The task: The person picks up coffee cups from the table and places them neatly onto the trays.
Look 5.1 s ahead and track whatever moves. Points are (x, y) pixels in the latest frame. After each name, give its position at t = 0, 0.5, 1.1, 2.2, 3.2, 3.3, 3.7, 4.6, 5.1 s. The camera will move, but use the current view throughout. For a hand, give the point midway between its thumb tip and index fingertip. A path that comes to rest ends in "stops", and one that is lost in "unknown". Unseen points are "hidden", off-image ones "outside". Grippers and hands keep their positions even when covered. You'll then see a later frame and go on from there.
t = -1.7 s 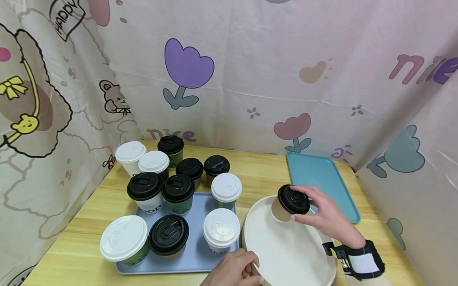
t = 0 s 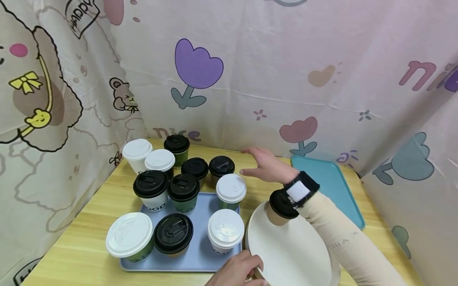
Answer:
brown cup with glossy black lid: (221, 168) (221, 168) (219, 168) (285, 202) (270, 229) stops
right hand: (237, 162) (220, 159) (214, 165) (286, 200) (267, 230) (266, 231) (266, 230) (224, 168) (195, 164)

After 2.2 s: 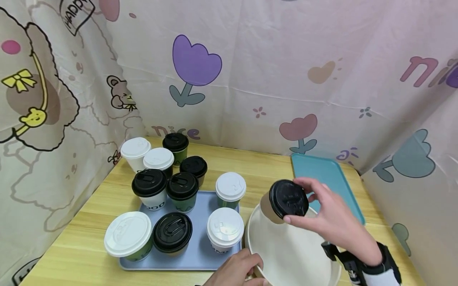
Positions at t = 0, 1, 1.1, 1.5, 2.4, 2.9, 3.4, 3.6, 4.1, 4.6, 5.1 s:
brown cup with glossy black lid: (284, 201) (270, 228) (269, 228) stops
brown cup with black lid: (193, 169) (193, 169) (193, 169) (193, 169) (193, 169) (193, 169) (191, 169) (191, 170) (192, 170) (192, 170) (213, 142)
right hand: (286, 199) (267, 229) (265, 230) (265, 229) (223, 167) (193, 162) (188, 171) (189, 173) (191, 172) (189, 173) (209, 139)

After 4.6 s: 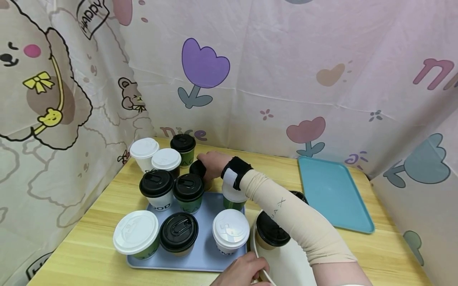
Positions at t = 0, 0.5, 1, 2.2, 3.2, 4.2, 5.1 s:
brown cup with black lid: (199, 171) (220, 143) (311, 169) (322, 226) (308, 220) stops
black cup with white lid: (166, 163) (166, 163) (166, 163) (166, 163) (166, 163) (163, 163) (163, 144)
right hand: (196, 173) (216, 140) (310, 170) (319, 224) (234, 157) (161, 164) (158, 139)

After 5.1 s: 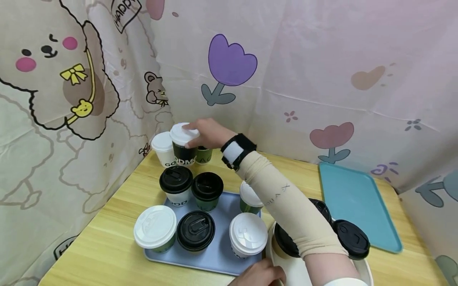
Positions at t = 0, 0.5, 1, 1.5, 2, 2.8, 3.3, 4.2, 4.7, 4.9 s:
black cup with white lid: (185, 141) (278, 154) (364, 242) (356, 277) (353, 276) (349, 274) stops
green cup with black lid: (204, 154) (204, 154) (204, 154) (204, 154) (204, 154) (204, 154) (204, 154) (201, 149) (244, 141) (308, 169)
right hand: (180, 137) (281, 151) (379, 257) outside outside (305, 176) (219, 142) (195, 142) (241, 139) (305, 171)

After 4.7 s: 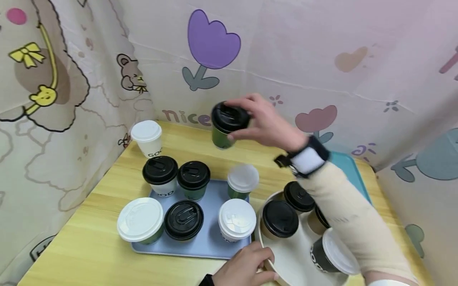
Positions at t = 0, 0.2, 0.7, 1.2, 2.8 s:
green cup with black lid: (228, 124) (292, 148) (348, 246) (325, 258) (315, 258)
right hand: (225, 123) (291, 152) (359, 257) (324, 270) (246, 169)

